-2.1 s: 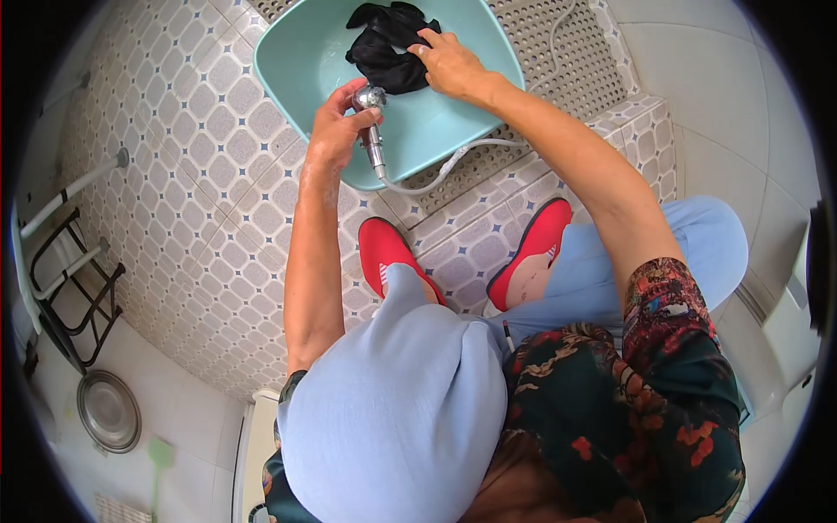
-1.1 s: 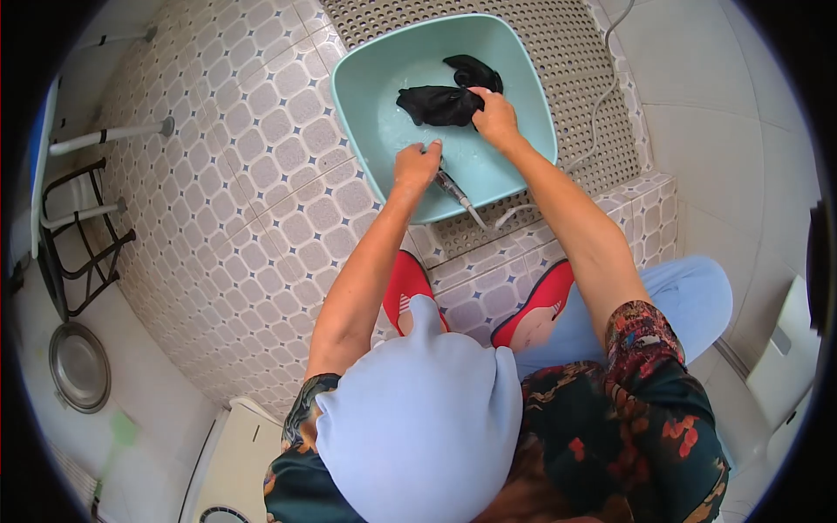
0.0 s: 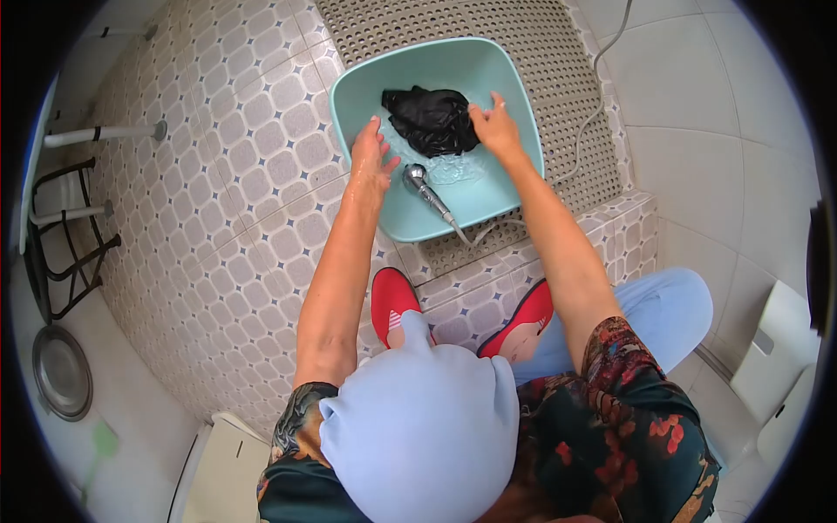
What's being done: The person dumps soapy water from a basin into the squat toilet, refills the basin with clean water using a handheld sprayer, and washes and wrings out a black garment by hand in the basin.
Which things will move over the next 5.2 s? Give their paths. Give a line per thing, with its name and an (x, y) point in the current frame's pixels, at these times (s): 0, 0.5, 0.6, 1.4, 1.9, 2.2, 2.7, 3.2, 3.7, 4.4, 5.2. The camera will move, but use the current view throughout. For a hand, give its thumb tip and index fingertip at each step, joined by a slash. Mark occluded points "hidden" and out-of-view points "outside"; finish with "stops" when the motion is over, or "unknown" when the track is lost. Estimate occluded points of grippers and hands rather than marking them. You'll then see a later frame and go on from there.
black garment: (432, 120) (399, 138) (398, 137) (416, 128) (393, 137) (439, 130) (428, 127) (416, 132) (444, 124) (389, 149) (431, 132)
left hand: (377, 115)/(378, 125) (400, 116)/(409, 121) (397, 114)/(399, 130) (391, 122)/(382, 131) (388, 127)/(405, 123) (405, 97)/(417, 97) (398, 134)/(387, 131) (407, 129)/(401, 135) (387, 126)/(380, 131) (401, 127)/(410, 132) (383, 117)/(388, 121)
right hand: (463, 112)/(476, 105) (362, 172)/(383, 159) (356, 163)/(379, 160) (438, 157)/(444, 139) (356, 156)/(380, 167) (446, 106)/(446, 102) (464, 144)/(478, 130) (433, 149)/(444, 132) (486, 109)/(479, 105) (379, 171)/(383, 168) (465, 115)/(476, 103)

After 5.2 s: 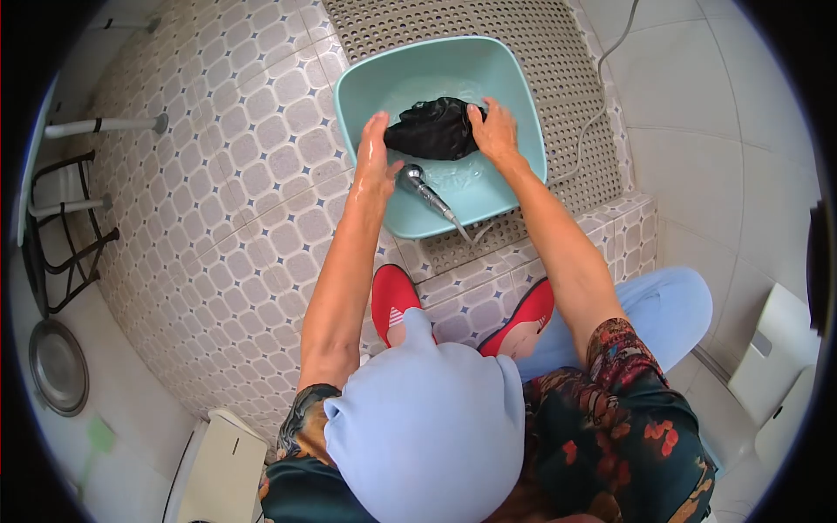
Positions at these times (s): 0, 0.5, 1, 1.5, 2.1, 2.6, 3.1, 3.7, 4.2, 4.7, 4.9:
black garment: (434, 129) (404, 139) (423, 164) (429, 111) (418, 124) (460, 101) (453, 119) (450, 125) (529, 122) (444, 127) (440, 131)
left hand: (387, 112)/(392, 118) (389, 119)/(405, 126) (407, 120)/(418, 122) (393, 119)/(397, 106) (399, 142)/(387, 124) (422, 143)/(404, 121) (400, 127)/(403, 129) (506, 168)/(502, 147) (594, 269)/(606, 238) (501, 212)/(498, 202) (506, 222)/(498, 216)
right hand: (469, 113)/(480, 101) (365, 177)/(379, 166) (410, 109)/(421, 121) (474, 130)/(479, 125) (440, 143)/(442, 132) (489, 98)/(487, 93) (502, 96)/(505, 88) (438, 133)/(435, 96) (475, 109)/(476, 81) (491, 141)/(489, 119) (462, 126)/(469, 96)

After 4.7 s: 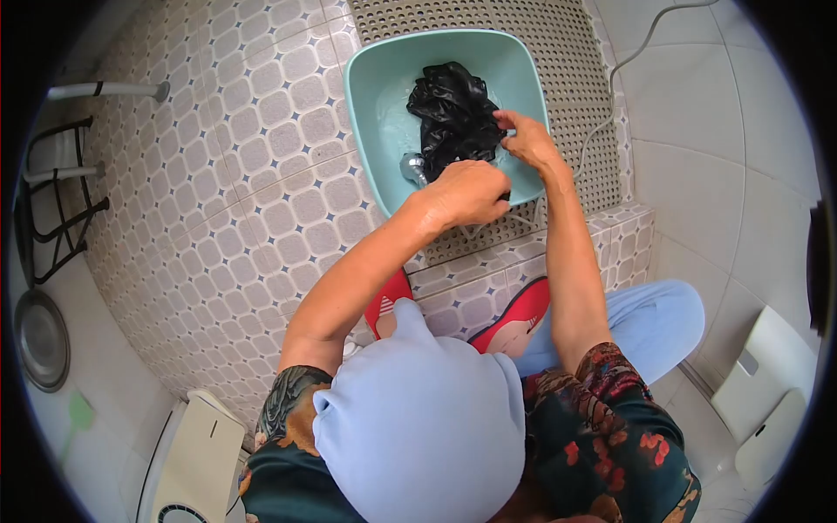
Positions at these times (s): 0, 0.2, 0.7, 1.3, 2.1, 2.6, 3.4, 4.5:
black garment: (454, 118) (450, 121) (484, 117) (455, 119) (475, 120) (473, 128) (482, 138) (424, 134)
left hand: (505, 208)/(502, 198) (509, 219)/(502, 212) (513, 203)/(483, 199) (502, 219)/(495, 204) (443, 109)/(474, 149) (448, 96)/(481, 111) (505, 153)/(498, 154) (448, 132)/(454, 123)
right hand: (498, 136)/(499, 115) (471, 119)/(481, 90) (505, 77)/(497, 68) (499, 111)/(517, 90) (500, 129)/(494, 116) (484, 98)/(479, 91) (465, 105)/(472, 103) (455, 109)/(438, 106)

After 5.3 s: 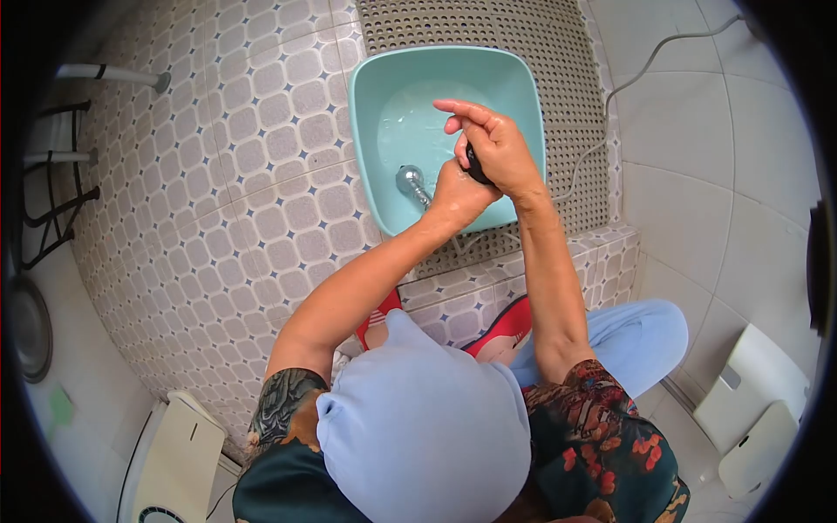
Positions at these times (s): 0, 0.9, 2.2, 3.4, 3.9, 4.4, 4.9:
black garment: (477, 162) (397, 141) (417, 126) (499, 184) (500, 183) (428, 156) (361, 136)
left hand: (505, 185)/(495, 174) (417, 150)/(402, 136) (442, 127)/(436, 130) (515, 202)/(520, 201) (519, 210)/(510, 204) (488, 169)/(459, 144) (403, 148)/(396, 145)
right hand: (466, 134)/(435, 115) (485, 132)/(484, 121) (476, 119)/(468, 119) (501, 158)/(478, 150) (482, 154)/(450, 130) (473, 138)/(463, 138) (419, 183)/(435, 168)

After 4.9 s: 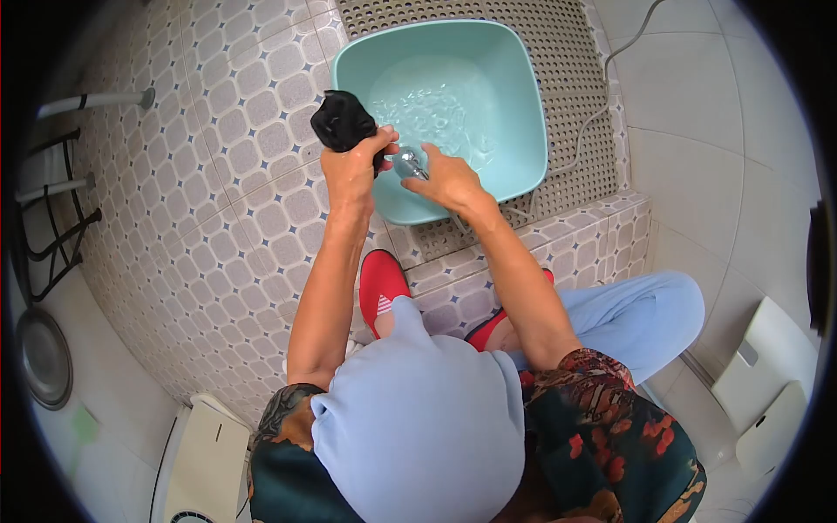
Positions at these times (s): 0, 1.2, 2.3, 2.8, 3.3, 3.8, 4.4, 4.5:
teal plastic basin: (439, 122) (438, 123) (479, 54) (527, 65) (617, 190) (614, 365) (619, 402) (627, 394)
black garment: (345, 124) (352, 180) (336, 190) (330, 221) (373, 136) (415, 110) (397, 114) (395, 116)
chrome handheld sprayer: (415, 167) (388, 161) (394, 135) (396, 177) (457, 137) (493, 142) (475, 142) (475, 137)
left hand: (390, 132)/(383, 129) (401, 184)/(390, 173) (406, 186)/(387, 169) (385, 205)/(371, 187) (418, 151)/(407, 132) (450, 131)/(441, 118) (436, 137)/(428, 125) (435, 137)/(426, 124)
right hand: (414, 165)/(430, 148) (521, 146)/(519, 135) (563, 117)/(549, 105) (612, 144)/(594, 127) (608, 281)/(600, 258) (579, 362)/(574, 347) (592, 379)/(596, 363) (593, 372)/(598, 358)

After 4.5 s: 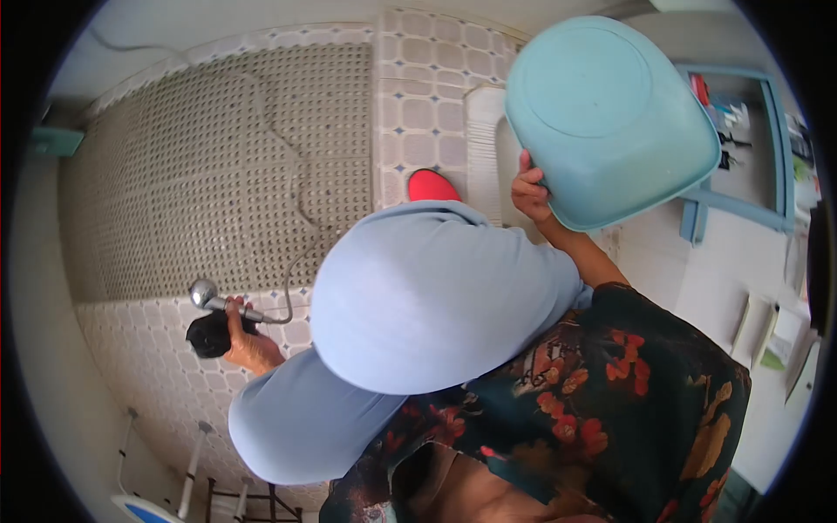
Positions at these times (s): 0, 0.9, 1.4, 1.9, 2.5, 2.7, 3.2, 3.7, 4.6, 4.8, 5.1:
teal plastic basin: (608, 120) (247, 146) (226, 224) (235, 246) (223, 256) stops
black garment: (213, 335) (239, 380) (238, 390) (210, 312) (231, 298) (222, 301) (204, 270) (204, 281) (213, 273) (210, 286) (214, 296)
chrome handheld sprayer: (218, 302) (207, 398) (206, 386) (190, 303) (235, 323) (234, 342) (218, 351) stops
left hand: (231, 306)/(224, 305) (243, 354)/(237, 358) (244, 367)/(242, 364) (228, 293)/(231, 293) (243, 285)/(239, 295) (232, 289)/(229, 308) (219, 261)/(211, 275) (207, 283)/(206, 276) (207, 284)/(220, 262) (209, 288)/(217, 280) (212, 298)/(218, 289)
right hand: (547, 162)/(524, 155) (313, 125)/(317, 120) (252, 177)/(256, 174) (241, 185)/(251, 178) (192, 240)/(186, 233) (209, 285)/(202, 270) (197, 274)/(205, 262) (178, 253)/(183, 249) (211, 252)/(212, 247) (212, 242)/(208, 238) (205, 256)/(209, 245)

